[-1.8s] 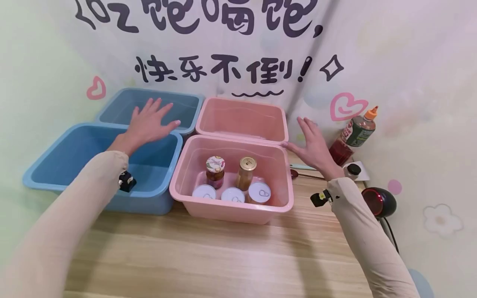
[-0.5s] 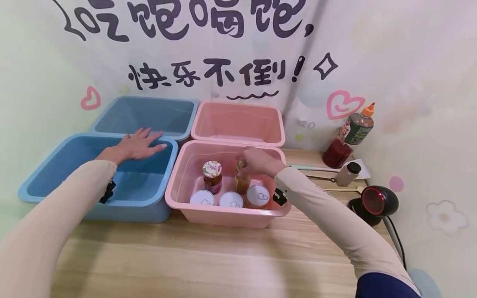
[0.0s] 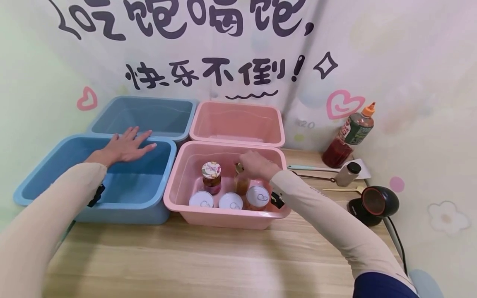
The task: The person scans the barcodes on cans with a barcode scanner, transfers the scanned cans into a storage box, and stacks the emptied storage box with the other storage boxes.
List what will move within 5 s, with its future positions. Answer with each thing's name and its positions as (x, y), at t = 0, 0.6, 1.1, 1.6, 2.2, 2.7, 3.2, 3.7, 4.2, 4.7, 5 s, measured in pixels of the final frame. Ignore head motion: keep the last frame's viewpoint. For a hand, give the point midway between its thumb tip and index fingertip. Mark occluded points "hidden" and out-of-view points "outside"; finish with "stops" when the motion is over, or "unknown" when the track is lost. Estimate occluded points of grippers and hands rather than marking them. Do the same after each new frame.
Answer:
gold-lidded jar of yellow contents: (241, 179) (242, 178) (256, 159) (295, 148) (340, 171) (354, 186) (358, 192) (345, 167) (314, 129) (266, 109) (235, 105)
right hand: (235, 177) (239, 173) (257, 151) (298, 133) (348, 155) (362, 172) (369, 178) (353, 150) (317, 112) (265, 93) (232, 87)

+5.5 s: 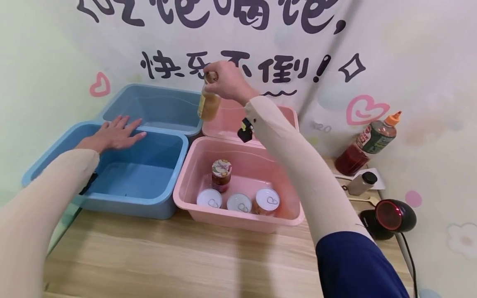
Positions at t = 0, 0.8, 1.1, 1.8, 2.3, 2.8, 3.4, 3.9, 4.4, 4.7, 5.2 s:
gold-lidded jar of yellow contents: (209, 99) (175, 113) (170, 117) (162, 118) (156, 117) (156, 119) hidden hidden (162, 125) (161, 125) (166, 125)
right hand: (203, 83) (170, 103) (166, 112) (160, 119) (155, 118) (155, 121) (163, 122) (164, 124) (160, 125) (159, 124) (164, 112)

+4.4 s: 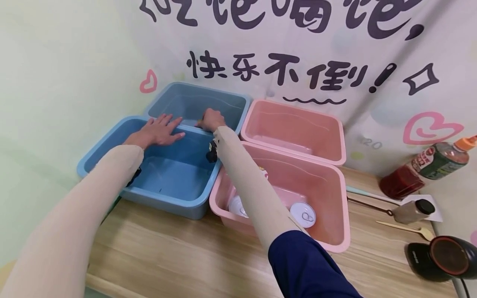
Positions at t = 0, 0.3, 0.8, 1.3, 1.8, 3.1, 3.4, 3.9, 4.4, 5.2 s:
jar with patterned lid and pink label: (265, 175) (265, 175) (265, 175) (265, 175) (265, 175) (264, 189) (263, 188) (262, 188) (266, 188) (299, 188)
right hand: (198, 125) (198, 123) (205, 112) (221, 104) (249, 128) (249, 176) (248, 177) (248, 178) (252, 178) (282, 168)

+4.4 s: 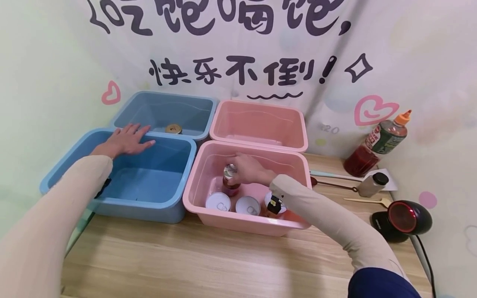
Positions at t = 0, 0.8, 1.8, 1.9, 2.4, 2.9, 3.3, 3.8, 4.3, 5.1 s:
jar with patterned lid and pink label: (231, 178) (252, 169) (317, 158) (327, 161) (362, 184) (379, 199) (382, 202) (383, 203) (386, 204) (387, 206)
right hand: (225, 175) (249, 160) (324, 148) (334, 150) (370, 175) (389, 190) (393, 192) (392, 194) (397, 198) (398, 204)

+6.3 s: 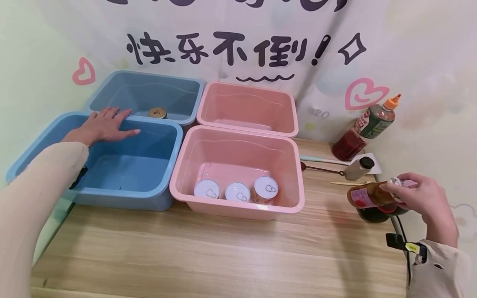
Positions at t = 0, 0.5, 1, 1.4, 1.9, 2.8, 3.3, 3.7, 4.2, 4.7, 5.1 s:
jar with patterned lid and pink label: (373, 195) (369, 184) (358, 160) (335, 138) (306, 120) (248, 100) (210, 92) (187, 95) (179, 106) (179, 111) (179, 113)
right hand: (387, 182) (379, 171) (366, 142) (338, 119) (304, 102) (244, 83) (206, 72) (181, 77) (172, 97) (173, 105) (174, 109)

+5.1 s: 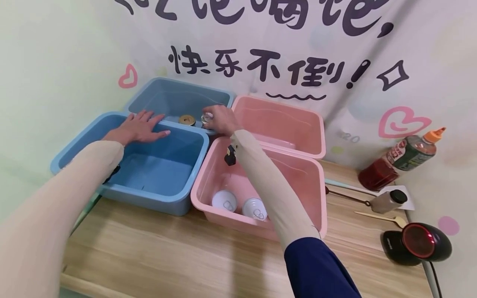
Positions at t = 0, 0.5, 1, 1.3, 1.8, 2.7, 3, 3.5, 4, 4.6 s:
right hand: (203, 118) (202, 119) (201, 120) (202, 121) (202, 123) (202, 120) (206, 116) (218, 118) (245, 151) (260, 192)

